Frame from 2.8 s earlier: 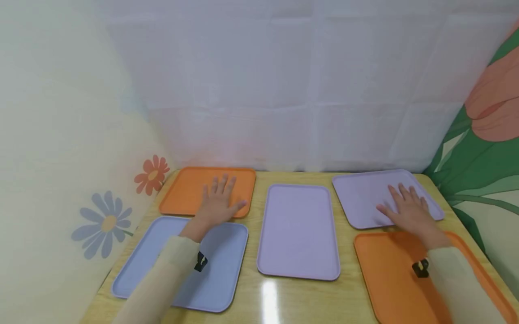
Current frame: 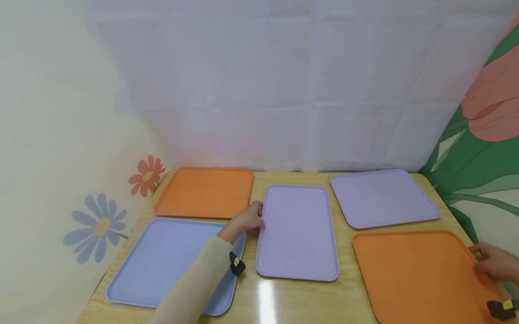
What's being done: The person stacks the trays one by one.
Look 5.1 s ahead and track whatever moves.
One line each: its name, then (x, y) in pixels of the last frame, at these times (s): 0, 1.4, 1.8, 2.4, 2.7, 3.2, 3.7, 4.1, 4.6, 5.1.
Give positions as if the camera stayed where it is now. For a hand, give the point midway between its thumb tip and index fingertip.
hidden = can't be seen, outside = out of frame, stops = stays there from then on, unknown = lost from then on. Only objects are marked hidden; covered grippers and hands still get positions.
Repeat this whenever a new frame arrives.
orange tray: hidden (405, 245) (387, 231) (360, 209) (344, 204) (322, 196) (309, 193) (302, 192) (302, 200) (305, 225)
left hand: (247, 215) (248, 215) (248, 215) (248, 216) (248, 210) (256, 204) (259, 201) (252, 199) (244, 199) (247, 207)

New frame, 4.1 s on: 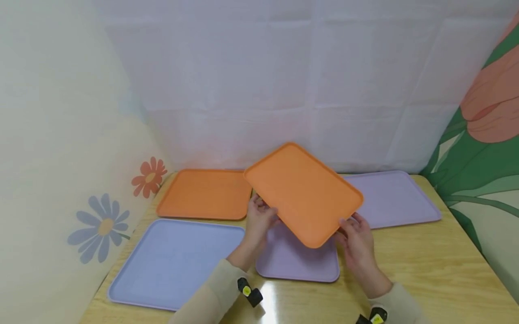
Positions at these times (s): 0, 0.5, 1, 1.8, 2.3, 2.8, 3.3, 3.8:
orange tray: (302, 193) (303, 201) (306, 225) (300, 227) stops
left hand: (253, 200) (245, 200) (248, 207) (251, 207) (251, 211) (248, 212) stops
right hand: (326, 214) (333, 203) (324, 205) (317, 215) (315, 217) (313, 218) (315, 215) (325, 210)

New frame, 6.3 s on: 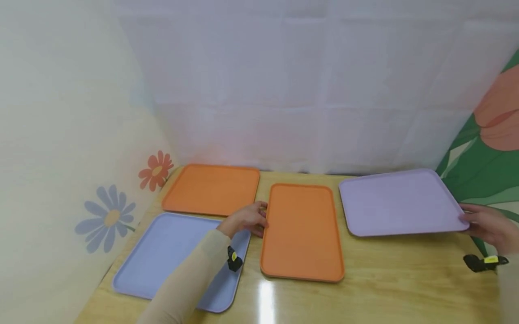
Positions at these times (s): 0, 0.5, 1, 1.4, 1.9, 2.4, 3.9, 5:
lilac tray: hidden hidden (365, 189) (346, 187) (323, 184) (307, 184) (311, 221) (305, 223)
left hand: (252, 215) (252, 214) (260, 208) (276, 203) (273, 196) (267, 197) (254, 200) (251, 205)

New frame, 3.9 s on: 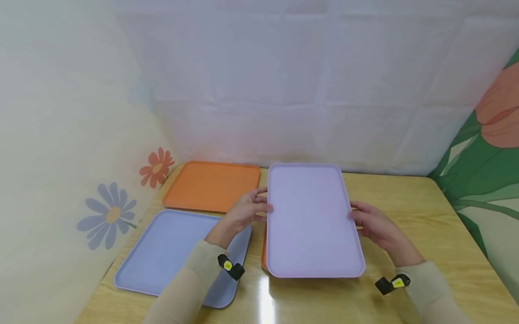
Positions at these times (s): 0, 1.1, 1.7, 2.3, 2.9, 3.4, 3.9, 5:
lilac tray: (311, 218) (307, 223) (308, 225) (307, 227) (311, 233) stops
left hand: (255, 197) (252, 202) (254, 205) (252, 207) (235, 204) (188, 203) (151, 212) unknown
right hand: (328, 206) (322, 211) (321, 214) (319, 216) stops

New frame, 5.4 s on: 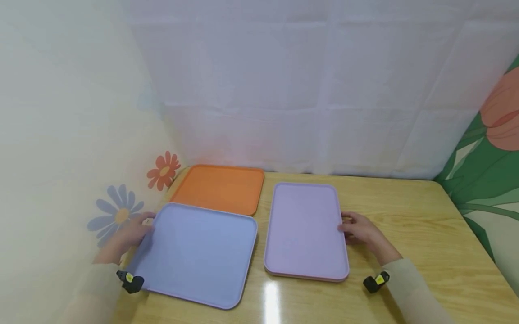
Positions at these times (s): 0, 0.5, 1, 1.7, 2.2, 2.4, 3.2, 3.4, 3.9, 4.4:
light blue tray: (195, 253) (214, 223) (250, 205) (281, 198) (288, 201) (292, 205) (297, 227) (300, 226) (305, 225) (307, 226)
left hand: (140, 221) (152, 214) (183, 208) (216, 209) (228, 216) (227, 212) (243, 209) (246, 210) (253, 210) (254, 211)
right hand: (322, 220) (323, 217) (310, 211) (297, 209) (308, 206) (314, 204) (318, 208) (319, 208) (322, 209) (323, 210)

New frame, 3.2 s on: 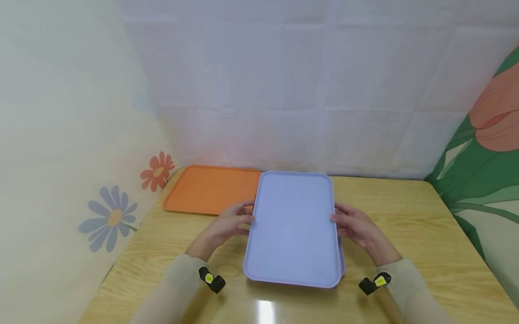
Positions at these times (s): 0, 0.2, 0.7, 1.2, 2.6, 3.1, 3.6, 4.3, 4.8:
left hand: (239, 210) (242, 210) (249, 211) (250, 211) (242, 204) (199, 188) (173, 186) (166, 193) (161, 205)

